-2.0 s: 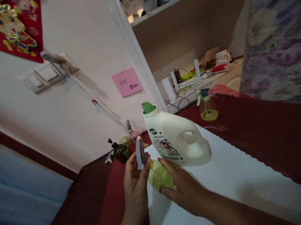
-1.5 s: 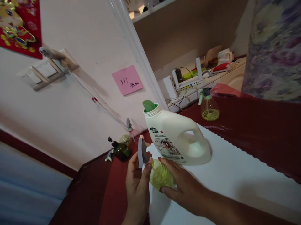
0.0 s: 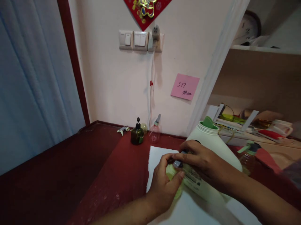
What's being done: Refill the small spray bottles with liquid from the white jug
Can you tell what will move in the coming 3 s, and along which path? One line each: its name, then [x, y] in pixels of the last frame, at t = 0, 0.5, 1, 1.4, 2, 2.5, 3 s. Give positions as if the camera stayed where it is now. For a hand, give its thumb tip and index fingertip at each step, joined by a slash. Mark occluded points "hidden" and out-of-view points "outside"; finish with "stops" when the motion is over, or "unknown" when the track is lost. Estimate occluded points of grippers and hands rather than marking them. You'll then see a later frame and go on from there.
left hand: [182, 171]/[178, 157] [184, 170]/[176, 164] [187, 173]/[181, 162] [184, 170]/[183, 163] [183, 170]/[179, 161] [186, 171]/[177, 161] [181, 167]/[181, 163]

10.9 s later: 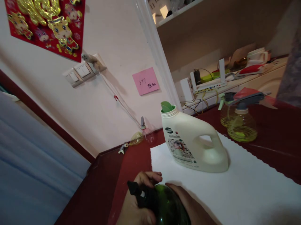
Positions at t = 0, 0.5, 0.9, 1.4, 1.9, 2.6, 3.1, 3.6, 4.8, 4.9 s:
dark green round bottle: [169, 207] [168, 204] [168, 203] [168, 204] [167, 204] [168, 204] [169, 203] [174, 189] [170, 193] [170, 197]
black pump head with tube: [145, 196] [148, 187] [147, 186] [145, 186] [138, 185] [120, 174] [107, 168] [126, 166] [130, 180] [129, 181]
left hand: [147, 222]/[150, 188] [143, 196]/[151, 177] [144, 207]/[151, 173] [146, 212]/[151, 177] [140, 190]/[140, 174] [113, 176]/[119, 161] [99, 169]/[106, 156] [128, 171]/[129, 162] [128, 184]/[130, 169] [134, 183]/[134, 164]
right hand: [171, 219]/[163, 185] [171, 220]/[164, 180] [171, 221]/[164, 181] [171, 219]/[165, 181] outside/[165, 181] outside/[165, 180] [171, 224]/[167, 178] [182, 212]/[176, 170] [182, 200]/[177, 173] [190, 182]/[187, 163]

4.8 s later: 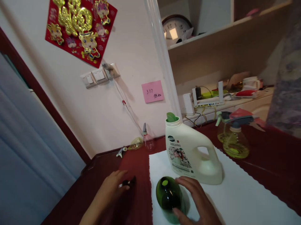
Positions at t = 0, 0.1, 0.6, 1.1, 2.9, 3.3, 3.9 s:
dark green round bottle: [169, 196] [170, 199] [168, 197] [163, 180] [154, 188] stops
white detergent jug with green spout: [190, 153] [190, 153] [191, 153] [198, 147] [213, 164] [212, 164] [210, 161]
left hand: [126, 187]/[129, 172] [133, 186]/[134, 167] [174, 220]/[168, 173] [171, 190]/[163, 163] [166, 175]/[164, 163] stops
right hand: [180, 205]/[177, 178] [188, 187]/[187, 169] [195, 145]/[200, 145] [203, 139]/[210, 139] [205, 163]/[206, 149] [203, 163]/[207, 149] [203, 161]/[204, 149]

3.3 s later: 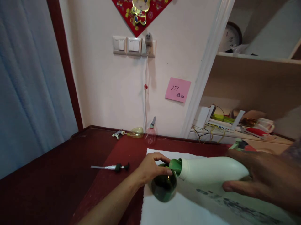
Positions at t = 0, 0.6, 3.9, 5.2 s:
white detergent jug with green spout: [225, 184] [222, 180] [223, 177] [223, 177]
right hand: [223, 181]/[227, 168] [222, 178]/[223, 167] [225, 177]/[223, 162] [224, 176]/[225, 161]

